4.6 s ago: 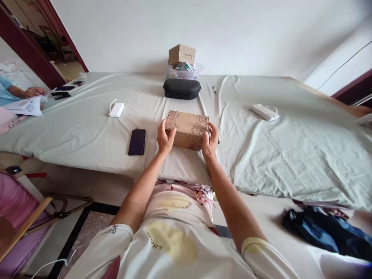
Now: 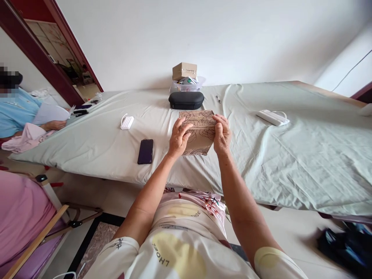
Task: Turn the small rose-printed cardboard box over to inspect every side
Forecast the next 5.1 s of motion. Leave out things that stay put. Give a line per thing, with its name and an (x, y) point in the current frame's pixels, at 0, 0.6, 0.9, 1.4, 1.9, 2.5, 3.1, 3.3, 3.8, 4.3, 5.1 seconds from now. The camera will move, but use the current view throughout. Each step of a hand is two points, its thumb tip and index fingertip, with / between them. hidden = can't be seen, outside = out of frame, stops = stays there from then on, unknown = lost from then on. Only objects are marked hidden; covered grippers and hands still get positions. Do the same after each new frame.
small rose-printed cardboard box: (197, 132) (198, 130) (197, 130) (195, 128) (190, 134) (194, 136) (193, 135) (191, 136) (182, 137) (187, 134) (189, 133)
left hand: (189, 132)/(192, 124) (186, 142)/(178, 129) (183, 148)/(177, 134) (175, 143)/(172, 136) (174, 138)/(178, 133) (179, 140)/(182, 133) (179, 141)/(183, 134) (179, 140)/(183, 134) (180, 142)/(177, 132) (188, 146)/(182, 135) (176, 144)/(172, 137)
right hand: (220, 123)/(213, 115) (210, 141)/(206, 133) (208, 142)/(205, 134) (198, 148)/(199, 140) (212, 140)/(214, 135) (211, 142)/(221, 131) (186, 150)/(184, 138) (199, 144)/(201, 133) (192, 155)/(192, 145) (190, 153)/(187, 143) (210, 142)/(205, 141)

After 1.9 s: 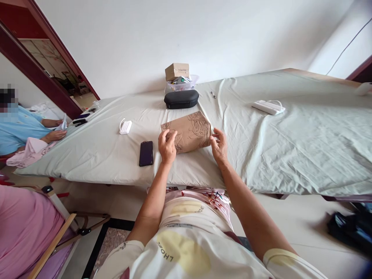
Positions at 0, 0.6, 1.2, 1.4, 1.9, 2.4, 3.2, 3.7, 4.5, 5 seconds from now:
small rose-printed cardboard box: (187, 133) (191, 134) (190, 133) (188, 135) (180, 136) (184, 133) (186, 131) (187, 132) (185, 134) (190, 131)
left hand: (172, 138)/(176, 132) (176, 139)/(180, 133) (177, 140)/(180, 133) (177, 140)/(180, 133) (178, 141)/(174, 131) (186, 144)/(180, 134) (175, 143)/(170, 137) (171, 142)/(172, 142) (164, 141)/(166, 147) (164, 142)/(168, 143)
right hand: (209, 136)/(211, 131) (209, 138)/(217, 126) (185, 148)/(182, 137) (197, 141)/(198, 130) (191, 153)/(190, 143) (189, 151)/(185, 142) (207, 139)/(203, 138) (197, 144)/(202, 132) (198, 144)/(206, 131) (215, 136)/(213, 133)

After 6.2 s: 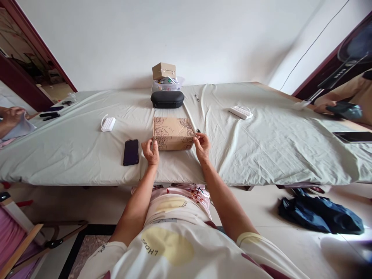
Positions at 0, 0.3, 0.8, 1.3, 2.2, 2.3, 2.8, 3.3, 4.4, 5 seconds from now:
small rose-printed cardboard box: (173, 133) (173, 135) (171, 134) (165, 132) (172, 132) (171, 132) (172, 131) (172, 131) (169, 130) (173, 131)
left hand: (154, 140)/(153, 140) (160, 141)/(154, 135) (170, 146)/(172, 137) (175, 148)/(171, 138) (161, 143)/(158, 134) (161, 143)/(158, 136) (167, 148)/(156, 137) (170, 147)/(156, 136) (160, 143)/(157, 135) (166, 145)/(165, 134)
right hand: (194, 137)/(195, 135) (190, 138)/(190, 134) (183, 142)/(181, 135) (178, 149)/(172, 143) (184, 142)/(185, 141) (183, 144)/(184, 142) (182, 147)/(184, 142) (178, 146)/(184, 140) (185, 143)/(185, 143) (184, 148)/(185, 148)

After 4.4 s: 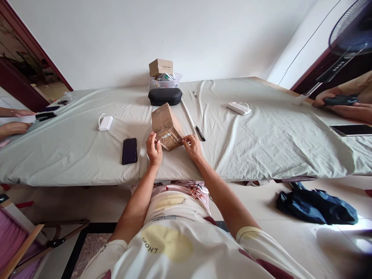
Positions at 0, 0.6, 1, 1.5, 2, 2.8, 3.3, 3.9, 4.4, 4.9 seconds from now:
small rose-printed cardboard box: (167, 127) (172, 128) (173, 127) (169, 127) (175, 128) (172, 124) (173, 123) (173, 124) (173, 124) (177, 135)
left hand: (158, 141)/(155, 133) (165, 142)/(163, 132) (164, 141)/(162, 134) (163, 140)/(165, 133) (178, 137)/(177, 135) (163, 128)/(159, 122) (171, 135)/(161, 125) (168, 134)/(161, 126) (163, 134)/(158, 127) (160, 132)/(161, 128)
right hand: (183, 140)/(183, 140) (183, 145)/(184, 145) (181, 146)/(182, 147) (184, 141)/(184, 140) (184, 136)/(185, 133) (184, 126)/(181, 126) (186, 132)/(186, 125) (190, 131)/(187, 126) (188, 130)/(184, 127) (197, 125)/(196, 125)

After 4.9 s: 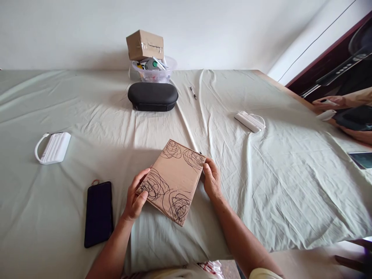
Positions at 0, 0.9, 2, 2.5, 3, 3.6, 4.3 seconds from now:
small rose-printed cardboard box: (173, 181) (168, 158) (171, 161) (170, 159) (173, 157) (175, 153) (173, 153)
black marker pen: (201, 153) (201, 153) hidden hidden hidden hidden (206, 167)
left hand: (145, 189)/(147, 169) (158, 181)/(134, 161) (143, 187)/(135, 173) (146, 183)/(135, 171) (167, 189)/(169, 178) (159, 184)/(154, 175) (146, 177)/(132, 164)
right hand: (203, 163)/(199, 158) (199, 165)/(198, 164) (204, 174)/(209, 162) (202, 174)/(205, 163) (184, 182)/(187, 173) (193, 170)/(209, 155) (202, 165)/(200, 161)

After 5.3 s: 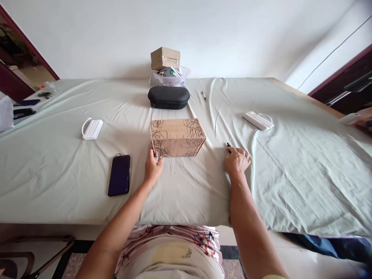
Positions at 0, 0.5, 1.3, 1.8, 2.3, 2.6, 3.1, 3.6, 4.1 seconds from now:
small rose-printed cardboard box: (177, 138) (173, 139) (177, 151) (174, 149) (175, 144) (176, 144) (176, 144) (175, 145) (172, 140)
left hand: (159, 157)/(156, 150) (155, 156)/(151, 150) (159, 162)/(159, 155) (173, 169)/(178, 160) (162, 160)/(150, 150) (161, 164)/(152, 151) (158, 164)/(151, 153) (150, 170)/(151, 157) (147, 160)/(149, 152)
right hand: (229, 153)/(226, 147) (192, 157)/(193, 149) (203, 157)/(197, 152) (182, 162)/(180, 150) (186, 163)/(193, 156) (191, 164)/(193, 158) (192, 166)/(193, 158) (204, 170)/(199, 159) (195, 158)/(190, 153)

